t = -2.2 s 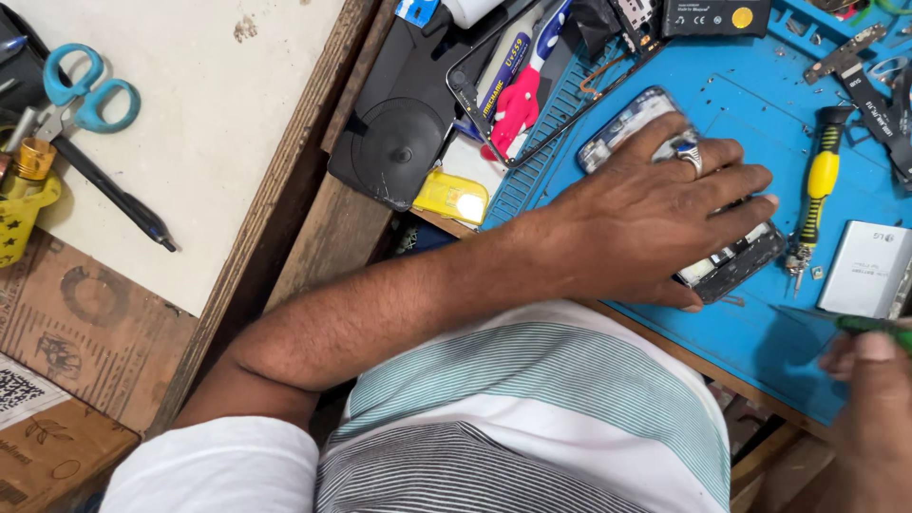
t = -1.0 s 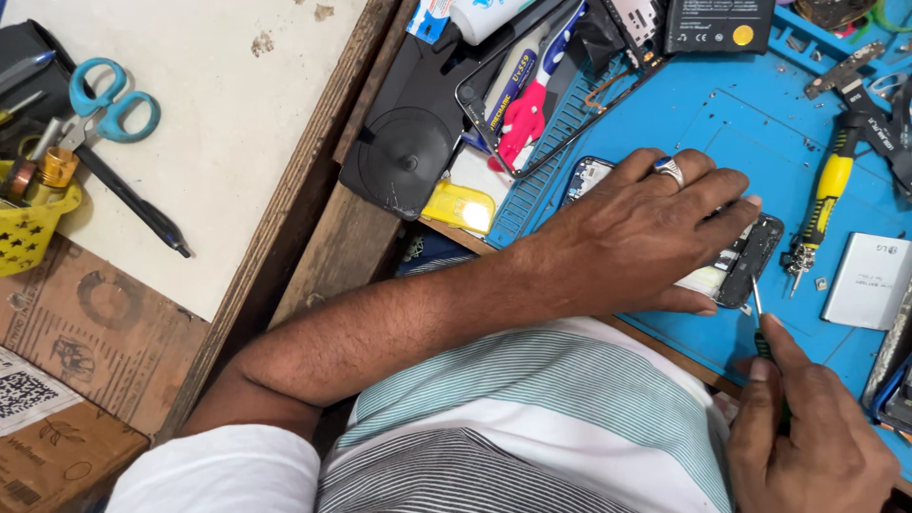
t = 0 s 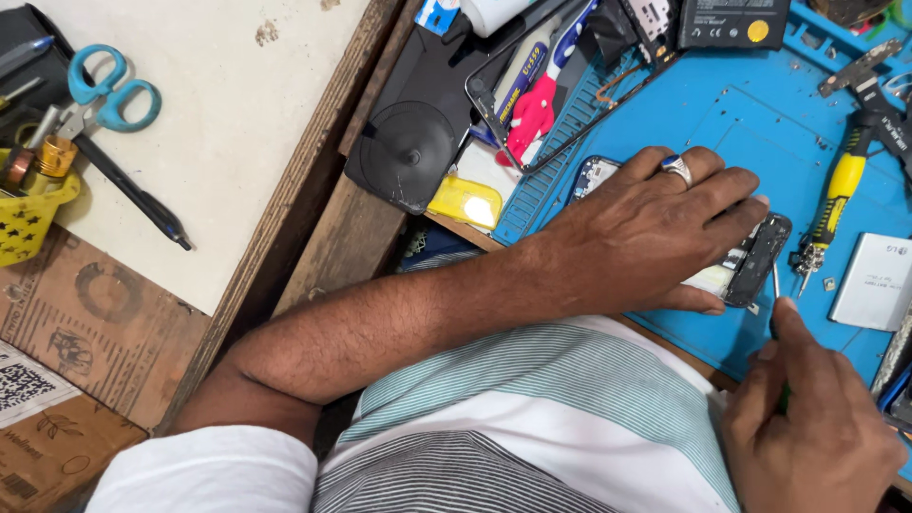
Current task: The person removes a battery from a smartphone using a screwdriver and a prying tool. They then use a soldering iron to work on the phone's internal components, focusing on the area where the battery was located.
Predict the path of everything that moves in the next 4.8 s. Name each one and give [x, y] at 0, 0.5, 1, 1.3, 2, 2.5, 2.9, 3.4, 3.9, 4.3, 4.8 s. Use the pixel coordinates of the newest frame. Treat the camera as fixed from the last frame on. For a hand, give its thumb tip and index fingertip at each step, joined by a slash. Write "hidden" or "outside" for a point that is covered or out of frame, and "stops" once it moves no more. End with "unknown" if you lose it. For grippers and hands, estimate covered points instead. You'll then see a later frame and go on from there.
green and black screwdriver: [781, 331] [788, 299] [781, 330] [781, 333] [779, 334] [772, 325] [772, 324] [777, 329] [786, 302] [769, 354] [766, 350]
right hand: [770, 344]/[790, 305] [785, 328]/[794, 296] [779, 354]/[789, 313] [773, 352]/[789, 311] [768, 356]/[775, 310] [768, 353]/[774, 306] [766, 357]/[778, 307] [770, 347]/[782, 303] [776, 328]/[794, 286] [764, 374]/[771, 323] [756, 377]/[773, 324]

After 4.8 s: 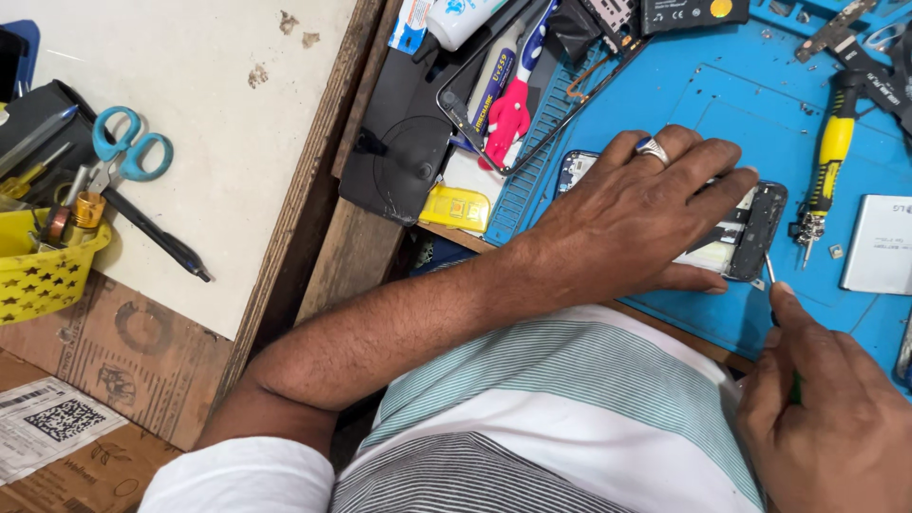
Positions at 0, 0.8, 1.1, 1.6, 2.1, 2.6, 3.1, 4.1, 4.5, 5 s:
green and black screwdriver: [782, 319] [788, 273] [792, 276] [800, 270] [804, 305] [786, 334] [784, 334] [787, 348] [788, 337] [793, 318]
right hand: [775, 348]/[786, 292] [782, 308]/[795, 253] [784, 312]/[797, 262] [795, 297]/[813, 253] [798, 326]/[804, 279] [779, 362]/[789, 309] [773, 359]/[785, 302] [783, 367]/[791, 316] [779, 360]/[790, 300] [777, 348]/[797, 284]

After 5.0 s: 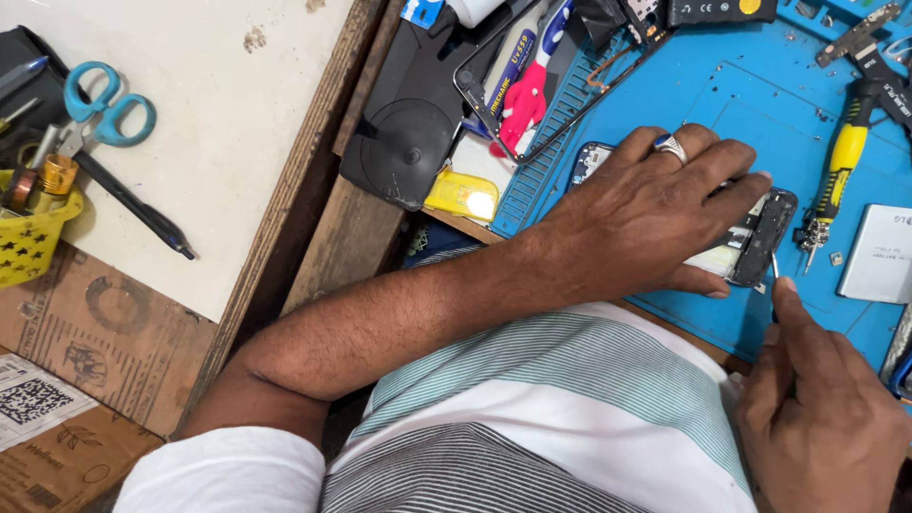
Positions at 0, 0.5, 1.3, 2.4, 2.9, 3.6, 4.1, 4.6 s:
green and black screwdriver: [781, 321] [776, 330] [786, 295] [766, 351] [771, 346] [771, 342] [766, 324] [779, 343]
right hand: [764, 349]/[787, 288] [756, 355]/[784, 292] [783, 311]/[794, 270] [757, 364]/[769, 315] [759, 361]/[772, 321] [764, 383]/[764, 328] [763, 351]/[762, 307] [764, 368]/[776, 324]

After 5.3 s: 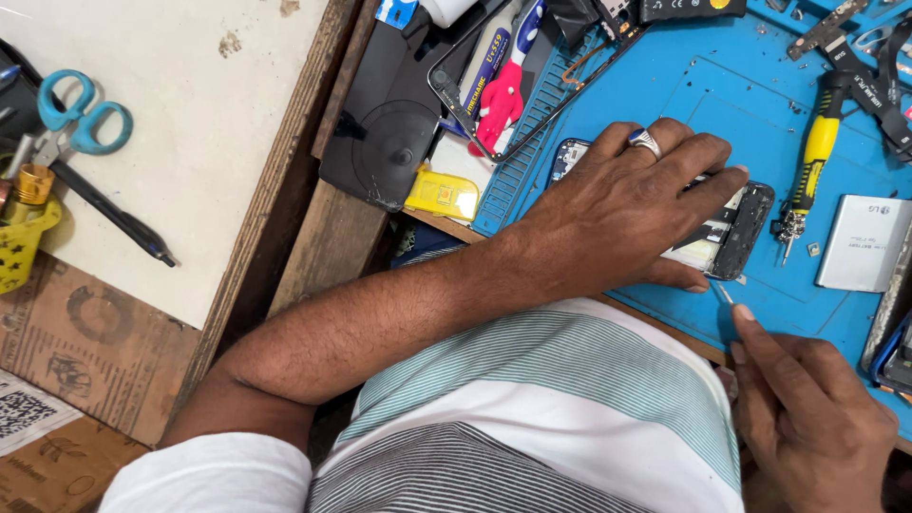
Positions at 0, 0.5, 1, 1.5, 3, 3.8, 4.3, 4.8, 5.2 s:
green and black screwdriver: [750, 336] [759, 328] [761, 332] [761, 319] [770, 301] [776, 274] [773, 290] [779, 259] [783, 258]
right hand: [737, 361]/[743, 315] [750, 348]/[759, 305] [754, 344]/[767, 304] [749, 339]/[761, 294] [759, 314]/[767, 275] [766, 296]/[778, 263] [766, 298]/[778, 263] [771, 290]/[779, 251] [777, 283]/[784, 246]

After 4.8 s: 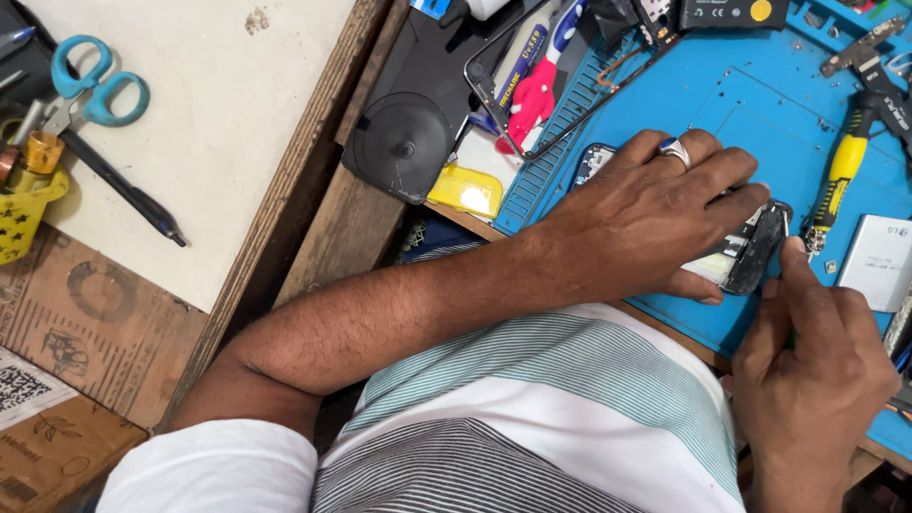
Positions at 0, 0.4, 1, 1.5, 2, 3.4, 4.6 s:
opened smartphone: [721, 244] [719, 244] [719, 244] [720, 244] [720, 243] [722, 244] [697, 257]
green and black screwdriver: [789, 274] [793, 273] [771, 324] [776, 314] [778, 312] [805, 323] [826, 333]
yellow and black screwdriver: [845, 167] [845, 167] [845, 167] [845, 167] [845, 167] [845, 167] [830, 248]
left hand: [705, 304]/[759, 188] [701, 301]/[755, 192] [703, 306]/[759, 192] [700, 303]/[755, 193] [705, 302]/[760, 190] [707, 306]/[761, 189] [818, 260]/[835, 252]
right hand: [779, 304]/[790, 266] [785, 298]/[796, 262] [756, 348]/[771, 307] [764, 332]/[781, 293] [768, 325]/[779, 287] [792, 332]/[810, 291] [834, 347]/[831, 303]

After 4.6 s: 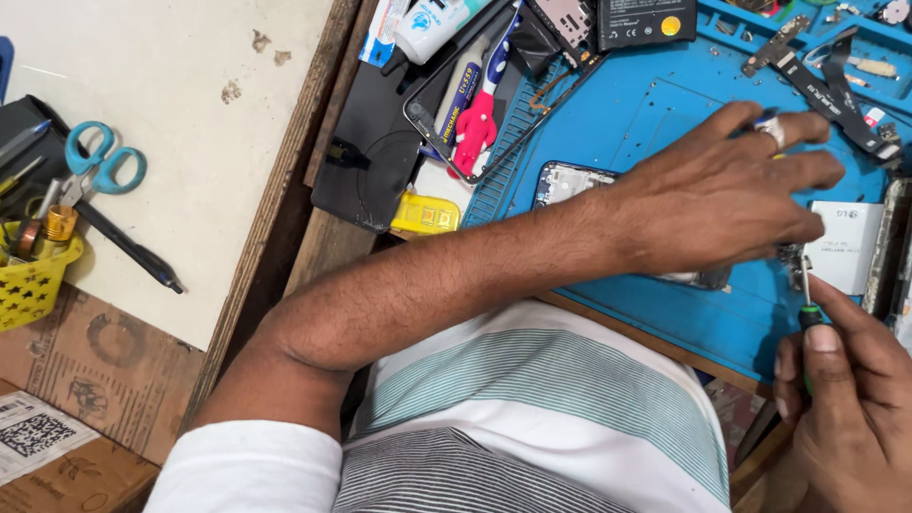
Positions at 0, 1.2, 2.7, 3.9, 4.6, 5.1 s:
opened smartphone: [670, 256] [648, 261] [674, 253] [675, 253] [674, 253] [678, 246]
green and black screwdriver: [811, 321] [850, 363] [791, 358] [794, 353] [792, 357] [802, 354]
yellow and black screwdriver: [788, 235] [757, 171] stops
left hand: [786, 247]/[802, 238] [620, 311]/[687, 216] [645, 308]/[701, 219] [648, 307]/[703, 220] [650, 308]/[702, 218] [649, 306]/[694, 213]
right hand: [819, 335]/[813, 289] [835, 394]/[844, 359] [788, 362]/[778, 356] [787, 350]/[777, 343] [786, 365]/[776, 358] [793, 358]/[788, 348]

